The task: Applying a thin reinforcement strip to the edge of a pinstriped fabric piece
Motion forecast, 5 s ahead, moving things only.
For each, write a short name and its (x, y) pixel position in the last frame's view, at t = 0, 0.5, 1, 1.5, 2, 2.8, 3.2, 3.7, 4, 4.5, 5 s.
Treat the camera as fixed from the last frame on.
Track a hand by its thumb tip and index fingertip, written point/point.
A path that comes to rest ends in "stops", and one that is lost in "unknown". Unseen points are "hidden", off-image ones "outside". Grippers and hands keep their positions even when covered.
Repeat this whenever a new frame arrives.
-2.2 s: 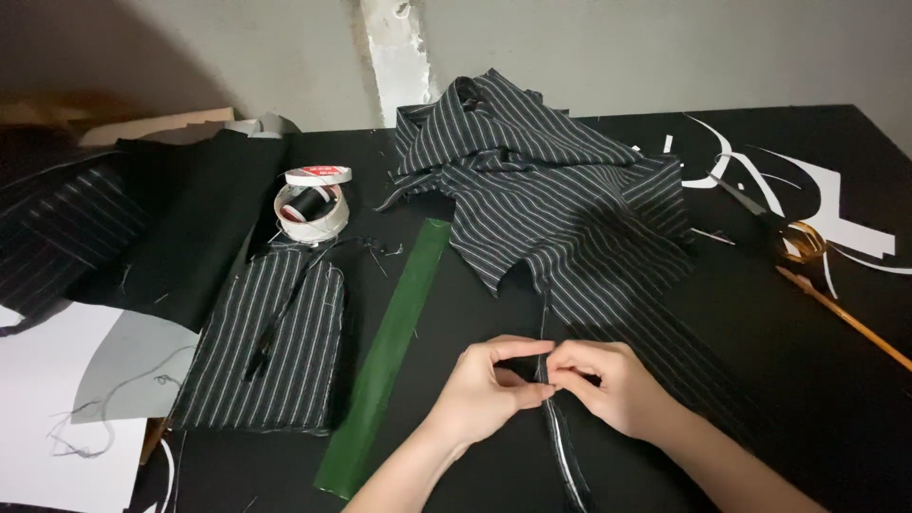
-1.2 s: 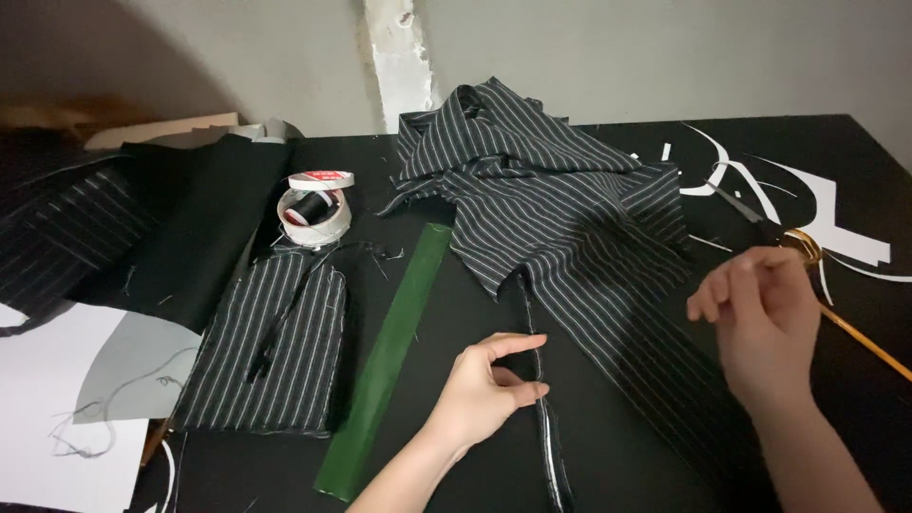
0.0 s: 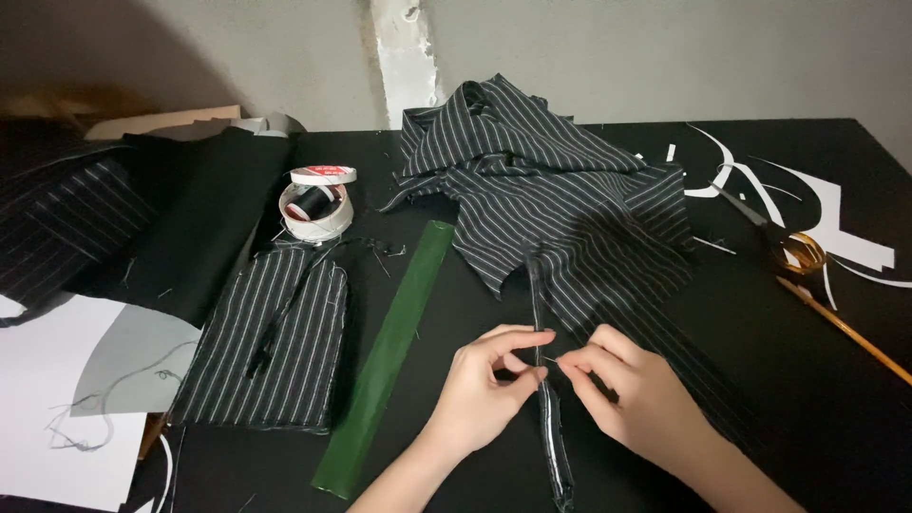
narrow pinstriped fabric strip: (542, 365) (542, 366) (550, 373) (551, 363) (572, 382) (561, 375) (551, 359) (552, 361) (553, 360) (554, 369) (551, 370)
sewing needle: (551, 359) (550, 363) hidden hidden hidden (645, 282) (608, 316) (559, 361) hidden hidden hidden
left hand: (541, 373)/(554, 339) (539, 372)/(556, 341) (540, 385)/(571, 356) (550, 376)/(569, 346) (574, 412)/(588, 375) (565, 397)/(576, 356) (552, 369)/(558, 341) (551, 367)/(561, 338) (552, 372)/(562, 340) (555, 378)/(566, 352) (556, 383)/(564, 355)
right hand: (568, 373)/(566, 375) (564, 373)/(561, 374) (559, 377)/(552, 381) (570, 357)/(564, 356) (578, 376)/(572, 385) (675, 281)/(677, 286) (589, 353)/(589, 304) (568, 365)/(561, 363) (561, 367)/(561, 377) (561, 373)/(557, 379) (555, 379)/(552, 384)

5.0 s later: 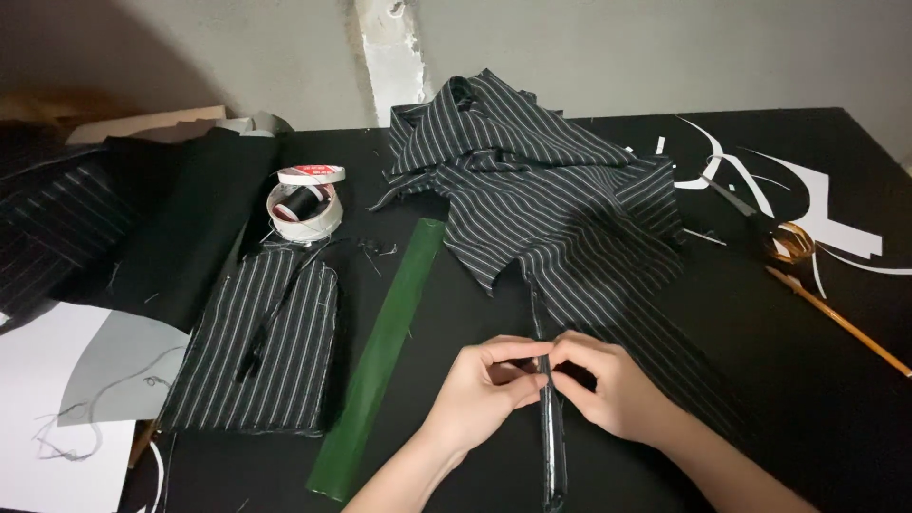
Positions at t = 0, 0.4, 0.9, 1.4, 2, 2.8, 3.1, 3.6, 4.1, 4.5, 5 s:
narrow pinstriped fabric strip: (544, 366) (540, 364) (536, 367) (540, 360) (534, 356) (527, 349) (534, 349) (529, 346) (528, 359) (530, 348) (533, 346)
left hand: (549, 379)/(557, 351) (545, 377)/(554, 347) (545, 380)/(550, 355) (544, 379)/(552, 342) (534, 371)/(542, 337) (524, 348)/(535, 332) (528, 347)/(534, 329) (523, 342)/(524, 318) (532, 349)/(524, 326) (535, 356)/(537, 327) (539, 367)/(539, 320)
right hand: (549, 376)/(546, 380) (548, 370)/(552, 375) (545, 379)/(547, 365) (547, 364)/(545, 358) (571, 349)/(570, 354) (604, 332)/(579, 319) (554, 354)/(554, 364) (547, 368)/(560, 382) (550, 383)/(547, 379) (573, 345)/(575, 348) (569, 356)/(558, 354)

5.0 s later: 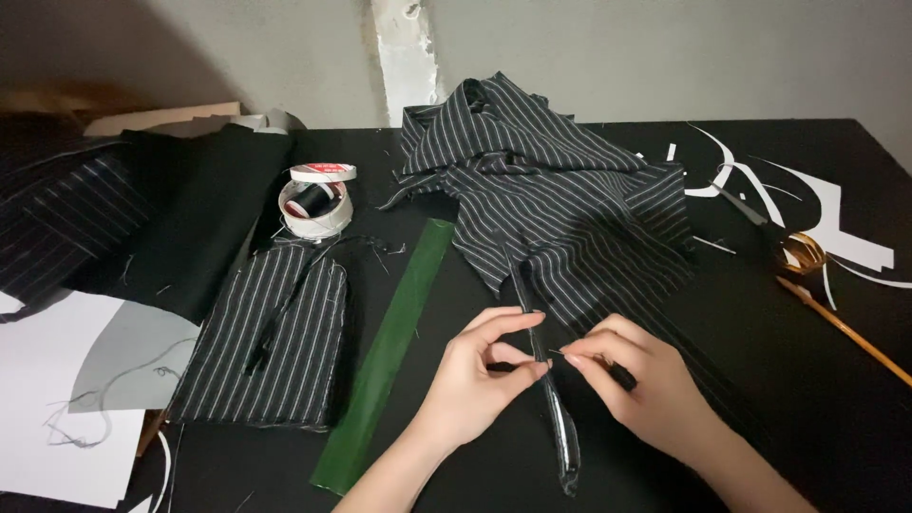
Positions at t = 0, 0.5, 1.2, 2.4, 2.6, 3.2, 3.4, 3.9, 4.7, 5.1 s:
narrow pinstriped fabric strip: (539, 349) (541, 354) (550, 373) (559, 371) (558, 369) (550, 362) (550, 360) (546, 368) stops
left hand: (544, 370)/(545, 323) (540, 373)/(552, 327) (549, 383)/(574, 353) (564, 405)/(573, 350) (564, 402)/(575, 344) (555, 390)/(561, 321) (552, 389)/(561, 319) (551, 390)/(560, 335) (542, 393)/(552, 344) (545, 396)/(554, 346)
right hand: (574, 360)/(563, 358) (568, 372)/(563, 372) (561, 378)/(557, 383) (604, 335)/(610, 353) (652, 290)/(668, 306) (571, 367)/(559, 361) (572, 367)/(560, 367) (558, 374)/(553, 382) (554, 380)/(543, 366) (564, 368)/(559, 373)

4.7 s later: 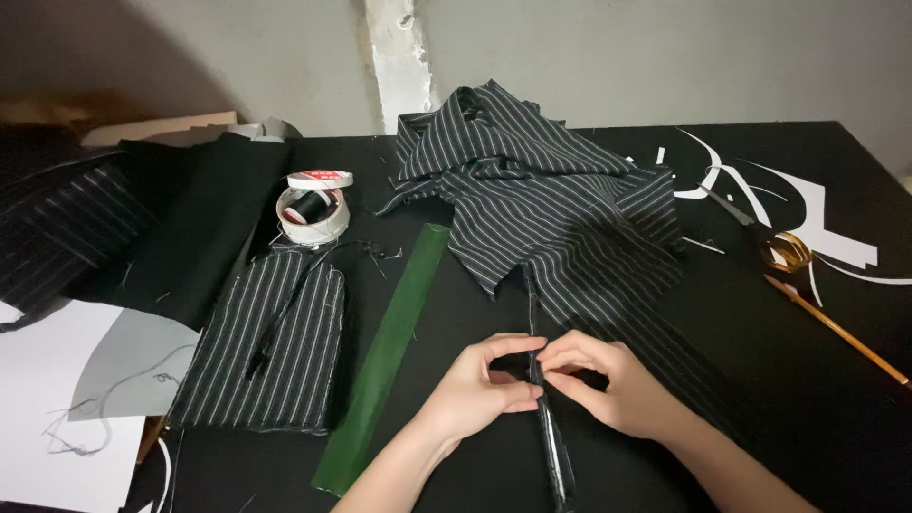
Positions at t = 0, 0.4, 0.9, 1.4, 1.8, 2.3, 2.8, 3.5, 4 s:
narrow pinstriped fabric strip: (536, 370) (536, 369) (530, 363) (540, 360) (541, 359) (543, 366) (532, 350) (523, 350) (548, 364)
left hand: (539, 392)/(548, 345) (541, 396)/(549, 346) (530, 383)/(544, 334) (538, 357)/(542, 337) (537, 352)/(536, 341) (547, 361)/(540, 338) (541, 363)/(543, 329) (531, 366)/(534, 330) (553, 388)/(543, 333)
right hand: (550, 379)/(539, 366) (559, 367)/(555, 372) (679, 291)/(672, 295) (550, 370)/(556, 380) (549, 370)/(552, 381) (545, 382)/(557, 390) (562, 357)/(558, 364) (645, 293)/(647, 313) (548, 367)/(552, 383)

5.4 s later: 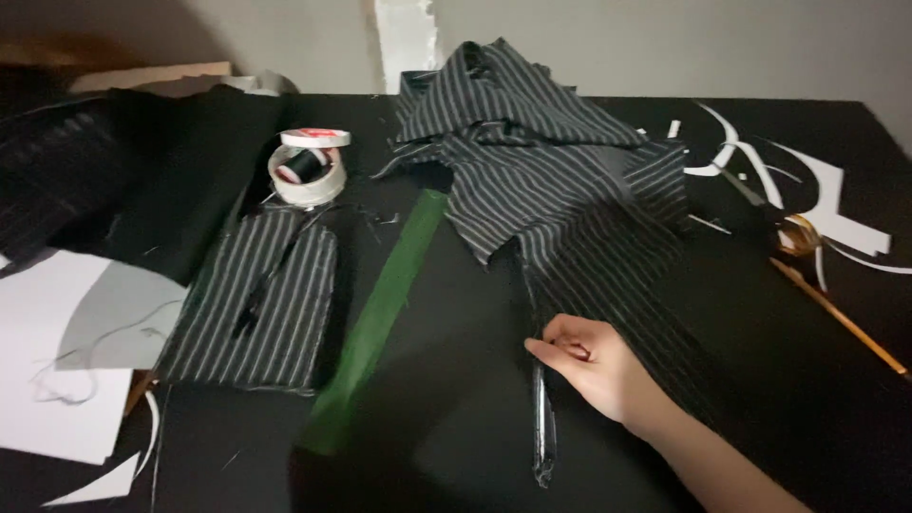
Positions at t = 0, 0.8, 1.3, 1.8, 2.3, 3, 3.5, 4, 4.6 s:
right hand: (536, 342)/(564, 361) (530, 341)/(557, 358) (531, 342)/(559, 359) (533, 341)/(554, 358) (552, 327)/(568, 355) (689, 260)/(655, 258) (565, 345)/(562, 347) (561, 353)/(564, 363) (550, 344)/(554, 357)

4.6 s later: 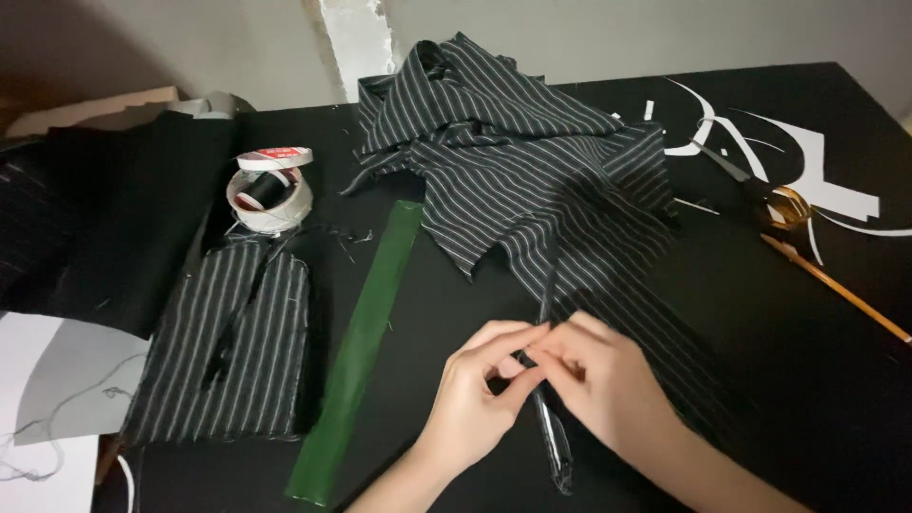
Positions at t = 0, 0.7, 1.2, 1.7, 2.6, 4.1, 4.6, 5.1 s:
narrow pinstriped fabric strip: (533, 359) (536, 357) (543, 362) (538, 362) (532, 359) (522, 357) (514, 352) (510, 349)
sewing needle: hidden hidden hidden (619, 264) hidden hidden (526, 344) (521, 351)
left hand: (538, 374)/(549, 332) (549, 381)/(545, 320) (553, 396)/(551, 330) (548, 393)/(545, 328) (540, 379)/(538, 321) (532, 380)/(533, 327) (528, 375)/(521, 313) (523, 371)/(519, 310)
right hand: (540, 355)/(545, 368) (566, 325)/(547, 319) (562, 345)/(561, 355) (647, 264)/(650, 261) (544, 358)/(545, 370) (700, 259)/(703, 279) (548, 350)/(531, 341) (540, 361)/(543, 366)

